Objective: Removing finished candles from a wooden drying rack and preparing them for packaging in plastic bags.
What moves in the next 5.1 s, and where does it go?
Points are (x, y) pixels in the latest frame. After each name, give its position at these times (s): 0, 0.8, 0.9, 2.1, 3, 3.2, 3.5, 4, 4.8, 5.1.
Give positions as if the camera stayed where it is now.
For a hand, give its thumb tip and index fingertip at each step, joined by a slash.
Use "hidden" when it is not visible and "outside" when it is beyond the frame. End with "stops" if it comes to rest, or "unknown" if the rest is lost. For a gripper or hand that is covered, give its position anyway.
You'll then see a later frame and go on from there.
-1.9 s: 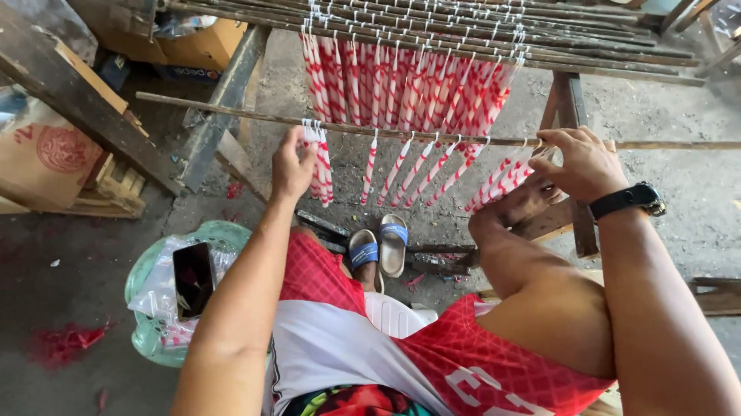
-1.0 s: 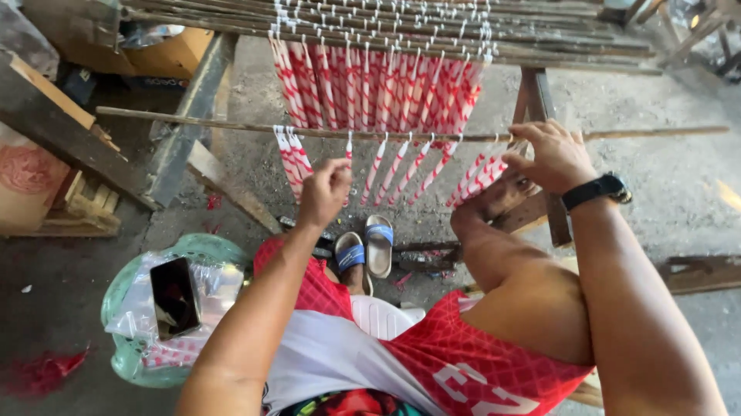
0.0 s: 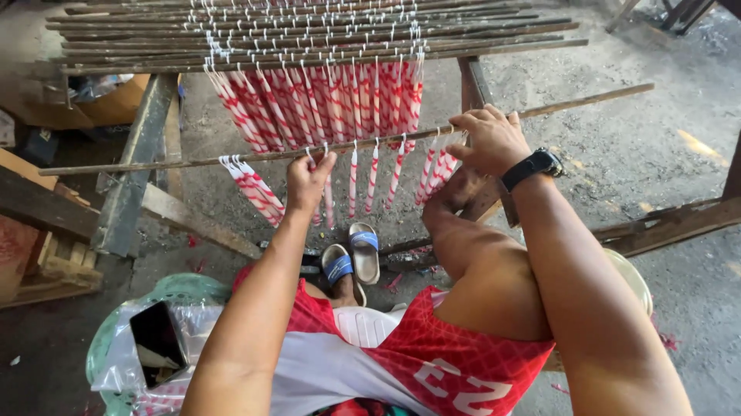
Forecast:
long wooden stick: (350, 146) (345, 144) (344, 144) (333, 147) (325, 148) (308, 152) stops
bunch of red-and-white striped candles: (347, 183) (351, 175) (350, 173) (343, 185) (288, 192) (292, 191) (292, 191) (292, 191) (292, 192) (279, 192)
left hand: (334, 159)/(329, 168) (377, 192)/(366, 154) (377, 188)/(367, 149) (432, 185)/(419, 143) (334, 177)/(302, 151) (343, 183)/(329, 158) (396, 202)/(391, 168) (468, 184)/(453, 142) (395, 179)/(366, 142) (268, 190)/(261, 176)
right hand: (446, 149)/(450, 122) (448, 148)/(452, 119) (448, 148)/(452, 119) (448, 145)/(451, 119) (465, 137)/(457, 130) (450, 137)/(445, 131) (463, 137)/(458, 126) stops

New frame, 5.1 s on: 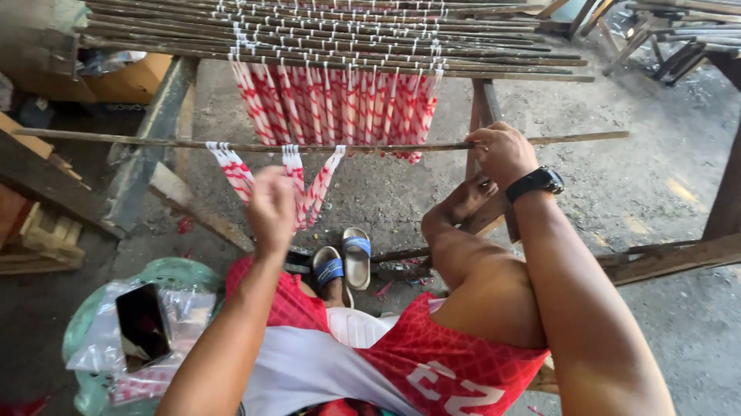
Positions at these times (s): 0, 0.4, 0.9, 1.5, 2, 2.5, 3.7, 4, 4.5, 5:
long wooden stick: (322, 148) (345, 143) (350, 141) (331, 146) (339, 145) (361, 176) stops
bunch of red-and-white striped candles: (292, 185) (303, 183) (316, 186) (356, 188) (331, 186) (331, 186) (333, 214) (332, 220) (332, 216) (333, 211)
left hand: (282, 181)/(277, 167) (244, 157)/(224, 145) (312, 168)/(297, 156) (361, 153)/(329, 139) (333, 217)/(309, 199) (307, 247)/(290, 233) (341, 245)/(331, 238) (339, 255)/(326, 245) (337, 251)/(318, 234) (337, 252)/(320, 234)
right hand: (477, 151)/(469, 141) (475, 147)/(469, 138) (477, 149)/(469, 139) (474, 150)/(468, 138) (469, 149)/(467, 138) (398, 210)/(394, 196) (330, 241)/(335, 242) (334, 251)/(336, 249) (378, 226)/(359, 228) (385, 221)/(370, 217)

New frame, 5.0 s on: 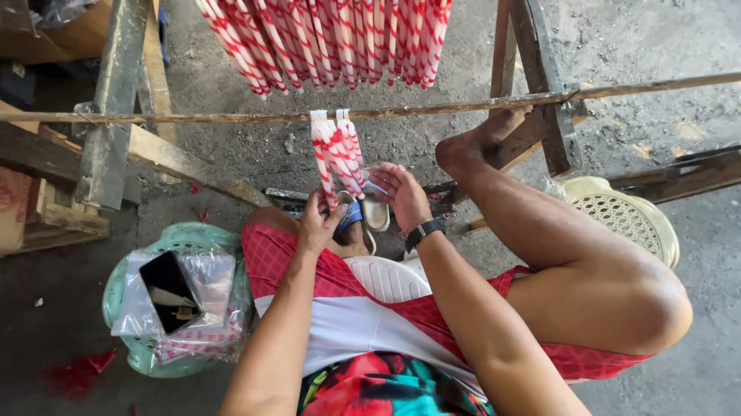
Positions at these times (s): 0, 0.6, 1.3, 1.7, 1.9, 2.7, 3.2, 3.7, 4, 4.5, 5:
left hand: (348, 205)/(327, 187) (368, 182)/(338, 156) (343, 203)/(324, 191) (334, 173)/(315, 163) (337, 172)/(325, 168) (339, 189)/(329, 187) (329, 191)/(328, 191) (336, 197)/(330, 193) stops
right hand: (398, 166)/(380, 162) (351, 201)/(354, 165) (376, 183)/(381, 185) (350, 164)/(357, 155) (350, 175)/(355, 161) (345, 194)/(351, 183) (350, 187)/(351, 189) (353, 182)/(352, 190) (350, 183)/(351, 190) (351, 187)/(350, 191) (350, 189)/(352, 189)

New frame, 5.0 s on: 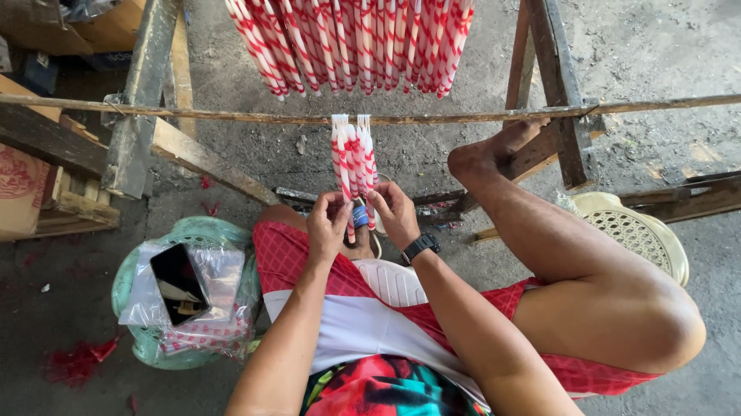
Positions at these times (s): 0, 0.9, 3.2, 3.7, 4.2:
bunch of red-and-white striped candles: (353, 168) (359, 159) outside outside outside
left hand: (353, 203)/(346, 198) (320, 196)/(319, 198) unknown
right hand: (370, 193)/(371, 193) (396, 216)/(397, 218) outside outside unknown

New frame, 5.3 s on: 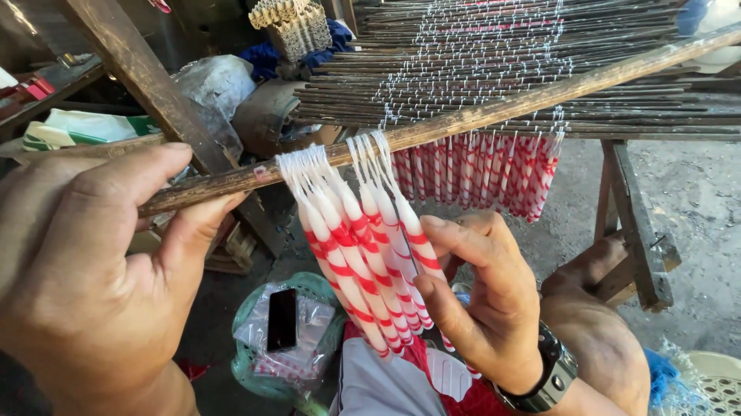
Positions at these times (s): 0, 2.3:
bunch of red-and-white striped candles: (370, 260) (347, 176)
right hand: (424, 276)/(431, 225) (393, 275)/(406, 241)

